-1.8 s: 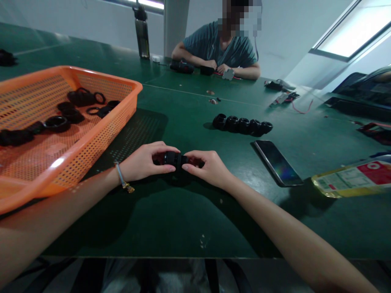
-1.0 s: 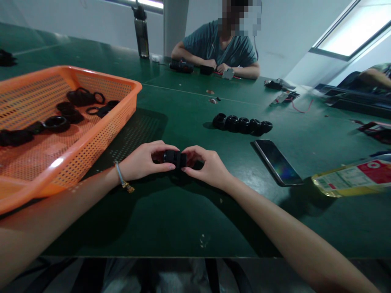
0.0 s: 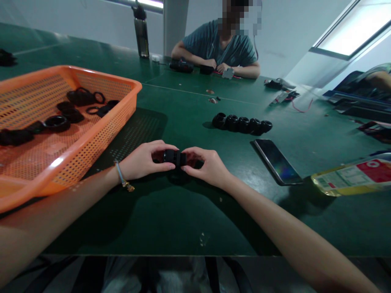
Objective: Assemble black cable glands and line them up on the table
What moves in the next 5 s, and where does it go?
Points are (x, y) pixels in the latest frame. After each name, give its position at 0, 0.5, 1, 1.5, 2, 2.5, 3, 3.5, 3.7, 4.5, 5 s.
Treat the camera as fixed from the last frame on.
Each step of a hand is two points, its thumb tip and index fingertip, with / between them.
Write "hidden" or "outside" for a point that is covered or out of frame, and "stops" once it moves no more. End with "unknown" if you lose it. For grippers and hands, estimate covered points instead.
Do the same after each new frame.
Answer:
right hand: (182, 169)/(178, 158) (182, 169)/(178, 158) (182, 168)/(178, 159) (182, 168)/(179, 161) (181, 167)/(179, 161) (181, 167)/(180, 164) (181, 166)/(181, 166) (181, 165)/(180, 165) (181, 165)/(180, 165) (182, 170)/(180, 156) (181, 168)/(179, 157)

